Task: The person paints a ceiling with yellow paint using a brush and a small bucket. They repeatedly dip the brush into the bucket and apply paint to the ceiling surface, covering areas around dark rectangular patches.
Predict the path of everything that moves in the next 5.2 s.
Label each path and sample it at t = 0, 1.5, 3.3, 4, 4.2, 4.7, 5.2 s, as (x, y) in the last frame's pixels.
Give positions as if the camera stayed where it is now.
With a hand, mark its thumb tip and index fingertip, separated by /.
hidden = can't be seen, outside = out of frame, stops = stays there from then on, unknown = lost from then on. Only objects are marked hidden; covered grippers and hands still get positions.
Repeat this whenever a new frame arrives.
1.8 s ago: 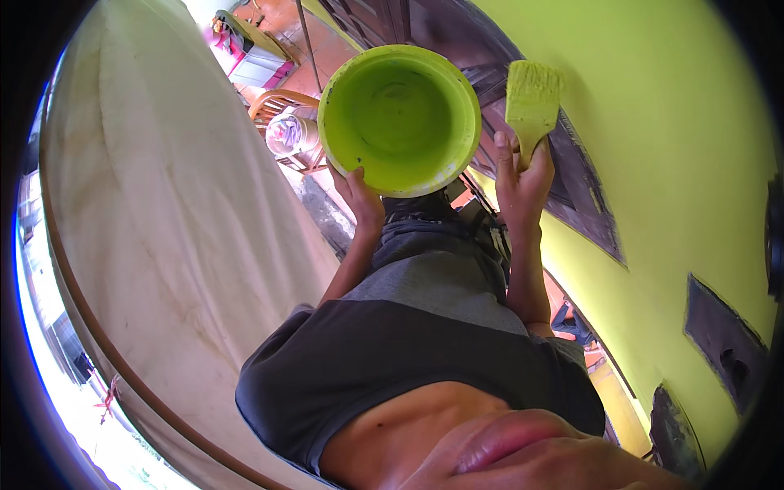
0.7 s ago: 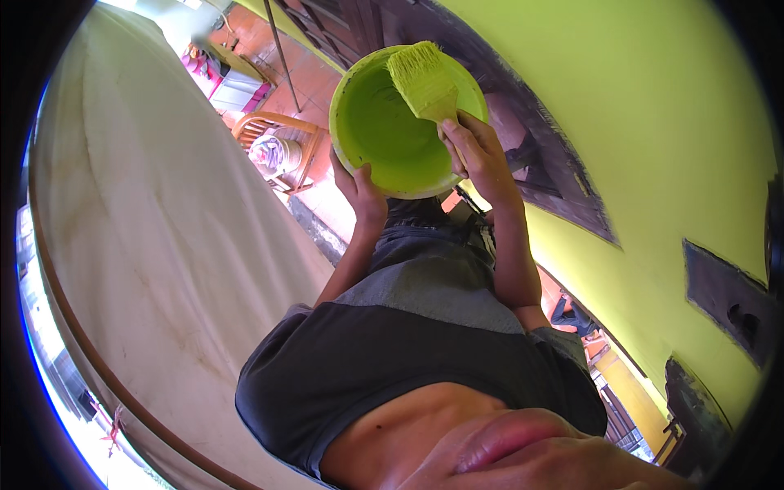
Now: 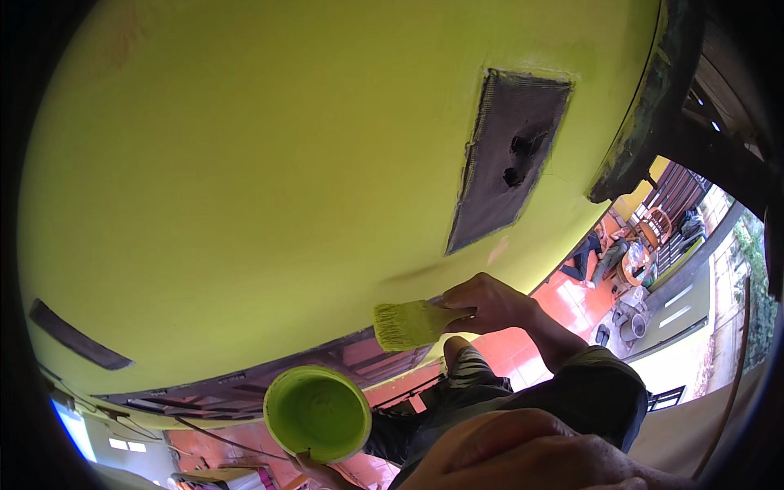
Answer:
small lime-green paint bucket: (317, 414) (304, 429) (316, 371) (316, 371) (316, 372) (320, 379) (319, 381)
paintbrush with red-tipped handle: (423, 322) (594, 181) hidden hidden hidden hidden hidden
left hand: (304, 449)/(294, 442) (275, 443)/(267, 435) (297, 381)/(289, 370) (293, 387)/(285, 378) (293, 390)/(285, 381) (296, 405)/(286, 396) (296, 409)/(285, 400)
right hand: (447, 329)/(437, 308) (581, 196)/(557, 203) unknown

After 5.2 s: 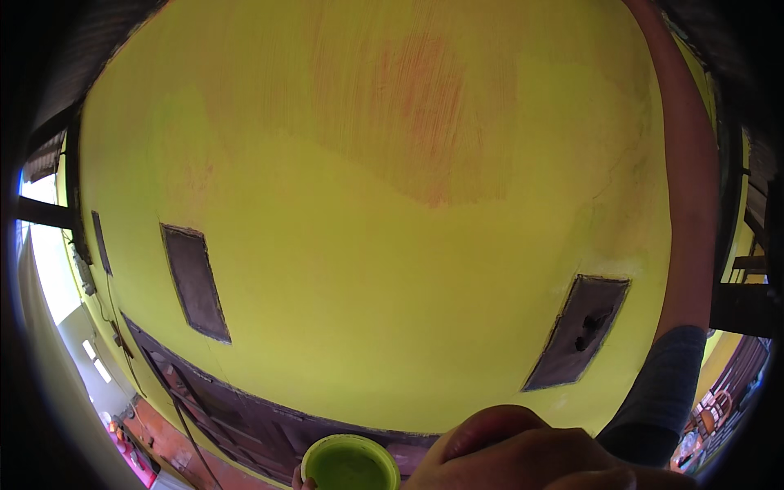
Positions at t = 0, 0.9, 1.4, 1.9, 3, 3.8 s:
right hand: outside outside outside outside (667, 7)/(667, 1) (674, 86)/(673, 71)

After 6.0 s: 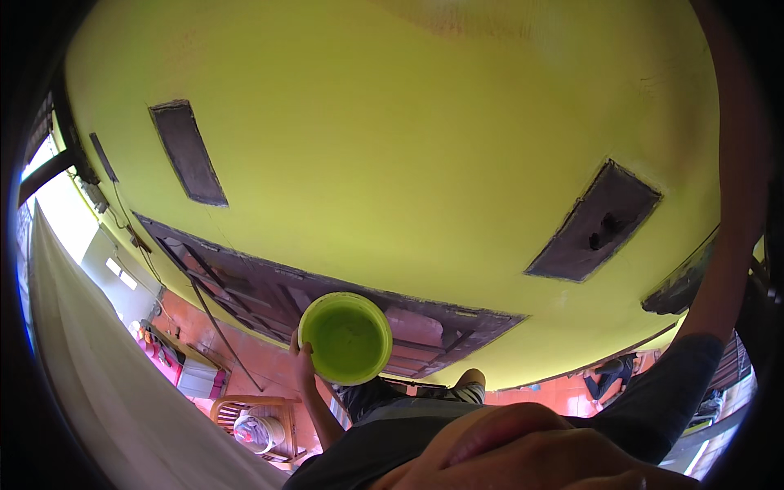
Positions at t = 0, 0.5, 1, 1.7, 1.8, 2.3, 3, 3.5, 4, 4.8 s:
small lime-green paint bucket: (344, 338) (337, 338) (334, 339) (335, 340) (336, 340) (334, 338) (356, 344) (368, 346) stops
paintbrush with red-tipped handle: hidden (606, 181) (489, 286) (568, 274) (524, 286) (491, 333) (375, 344) (359, 333) (369, 337) (405, 336)
left hand: (307, 345)/(303, 327) (301, 343)/(296, 324) (299, 345)/(295, 328) (302, 345)/(295, 329) (302, 344)/(295, 329) (300, 343)/(289, 327) (324, 358)/(312, 339) (332, 354)/(327, 334) stops

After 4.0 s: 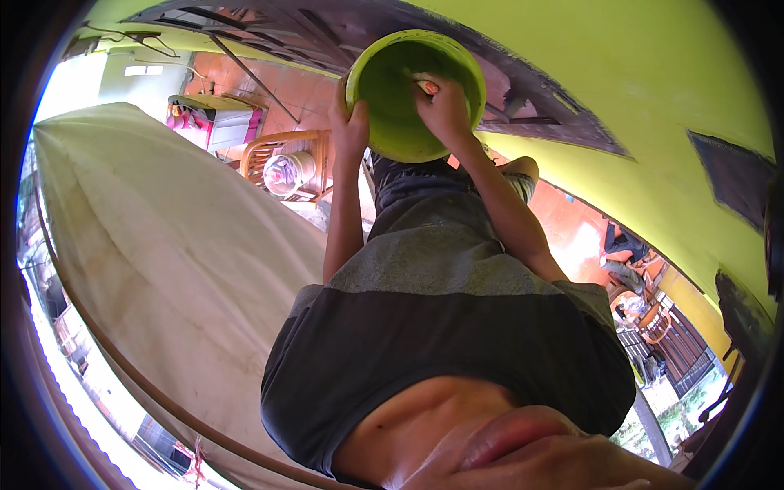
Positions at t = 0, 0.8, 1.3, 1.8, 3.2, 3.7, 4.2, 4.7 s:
small lime-green paint bucket: (415, 96) (414, 96) (415, 95) (411, 94) (421, 82) stops
paintbrush with red-tipped handle: (420, 83) (474, 100) (472, 95) (473, 99) hidden hidden hidden hidden
left hand: (360, 101)/(358, 71) (362, 97)/(356, 73) (361, 98)/(357, 73) (358, 98)/(355, 75) (373, 82)/(360, 61) (370, 84)/(359, 65) (366, 79)/(355, 59) (369, 86)/(358, 61)
right hand: (416, 87)/(414, 78) (499, 107)/(485, 101) stops

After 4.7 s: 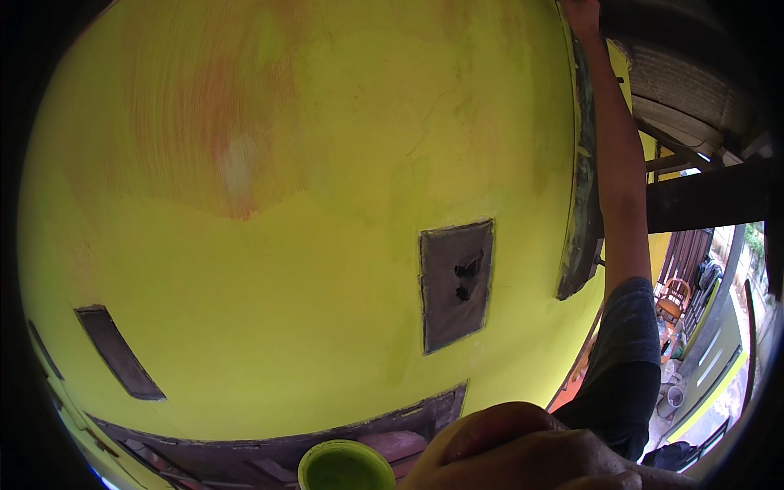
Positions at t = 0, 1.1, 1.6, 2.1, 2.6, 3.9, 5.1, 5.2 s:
small lime-green paint bucket: (347, 470) (344, 470) (349, 478) (347, 483) (347, 482) (333, 489) hidden hidden
paintbrush with red-tipped handle: hidden (557, 43) outside (575, 25) (566, 77) (530, 327) (496, 387) (495, 392)
left hand: outside/(303, 481) (316, 489)/(300, 483) outside/(300, 485) outside/(302, 484) outside/(305, 484) outside unknown
right hand: outside (551, 46)/(555, 33) (538, 1)/outside (561, 30)/(567, 20) (564, 79)/(566, 66) (531, 334)/(533, 325) (501, 384)/(504, 381) (498, 390)/(501, 388)

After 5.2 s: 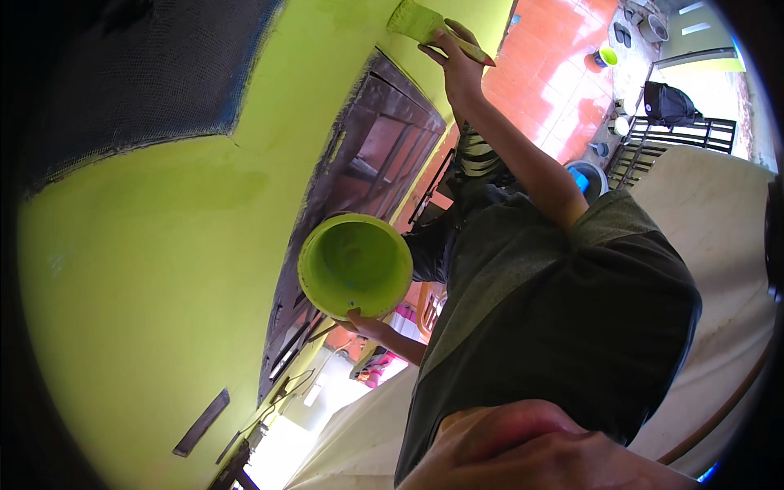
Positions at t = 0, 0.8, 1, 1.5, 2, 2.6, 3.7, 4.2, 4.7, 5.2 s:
small lime-green paint bucket: hidden hidden hidden (361, 262) (356, 262) (355, 262) (355, 263) (366, 247) stops
paintbrush with red-tipped handle: (437, 32) (457, 48) (461, 51) (422, 26) (426, 33) (430, 41) (465, 60) (420, 136) (366, 242) (364, 234)
right hand: (441, 30)/(444, 21) (459, 46)/(455, 44) (464, 50)/(461, 42) (417, 30)/(411, 17) (429, 30)/(422, 24) (434, 44)/(424, 40) (465, 59)/(459, 51) (428, 129)/(416, 120) (371, 249)/(362, 248) (373, 237)/(374, 237)

